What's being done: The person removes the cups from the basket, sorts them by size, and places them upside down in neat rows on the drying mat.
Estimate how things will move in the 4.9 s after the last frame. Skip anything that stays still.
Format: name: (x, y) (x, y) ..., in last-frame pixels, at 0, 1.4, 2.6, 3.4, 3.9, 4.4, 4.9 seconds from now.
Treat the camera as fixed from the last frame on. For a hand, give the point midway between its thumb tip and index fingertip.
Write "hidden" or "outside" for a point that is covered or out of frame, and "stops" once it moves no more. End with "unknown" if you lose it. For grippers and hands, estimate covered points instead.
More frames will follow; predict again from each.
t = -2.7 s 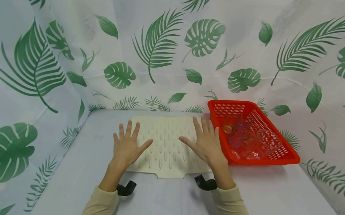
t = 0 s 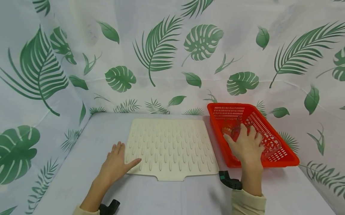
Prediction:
pink transparent cup: hidden (237, 149) (239, 144) (242, 130) (237, 127) (223, 129) (213, 130)
left hand: (137, 150) (137, 161) unknown
right hand: (240, 131) (241, 135) (245, 135) (252, 122) (246, 119) (231, 122) (220, 124)

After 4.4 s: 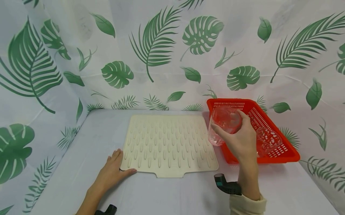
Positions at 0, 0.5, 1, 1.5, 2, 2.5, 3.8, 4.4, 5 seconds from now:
pink transparent cup: (223, 125) (213, 127) (206, 129) (201, 130) (192, 134) (185, 140) (176, 146) (173, 146) (166, 142)
left hand: (135, 159) (135, 159) (136, 160) (145, 147) (166, 134) (178, 136) (182, 143) (179, 141) (171, 135)
right hand: (231, 118) (220, 120) (213, 122) (206, 124) (197, 129) (191, 135) (181, 143) (180, 142) (171, 149)

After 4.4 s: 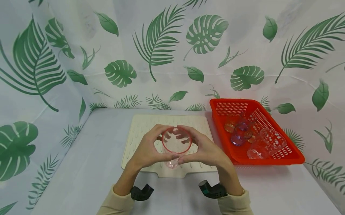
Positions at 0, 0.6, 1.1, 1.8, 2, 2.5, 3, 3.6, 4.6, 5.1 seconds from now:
pink transparent cup: (176, 146) (168, 142) (165, 141) (162, 136) (166, 135) (175, 136) (179, 137) (183, 138) stops
left hand: (182, 141) (174, 134) (171, 132) (158, 131) (157, 134) (163, 143) (167, 146) (155, 142) (143, 154) (141, 158)
right hand: (182, 142) (173, 149) (171, 163) (178, 145) (185, 141) (195, 130) (200, 125) (201, 125) (199, 123) (196, 123)

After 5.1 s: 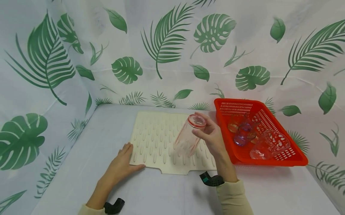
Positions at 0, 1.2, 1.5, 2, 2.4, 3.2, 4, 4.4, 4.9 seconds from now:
pink transparent cup: (189, 136) (172, 131) (165, 124) (156, 116) (153, 114) (150, 113) stops
right hand: (200, 122) (180, 122) (172, 116) (163, 109) (160, 108) (157, 105) (157, 104) (159, 101) (161, 101)

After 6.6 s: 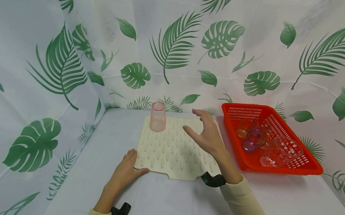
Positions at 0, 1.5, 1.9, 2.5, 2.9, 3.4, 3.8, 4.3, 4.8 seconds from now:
right hand: (194, 119) (251, 119) (272, 119) (296, 127) (297, 132) (293, 137) (291, 141) (289, 144) (290, 147)

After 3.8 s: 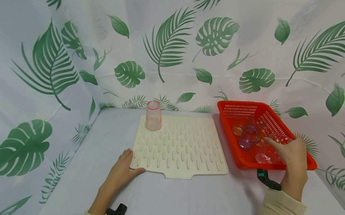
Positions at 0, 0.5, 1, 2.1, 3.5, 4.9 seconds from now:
large clear cup: (272, 153) (272, 153) (273, 149) (280, 135) (250, 126) (220, 129)
right hand: (285, 138) (283, 141) (285, 144) (292, 125) (257, 116) (224, 122)

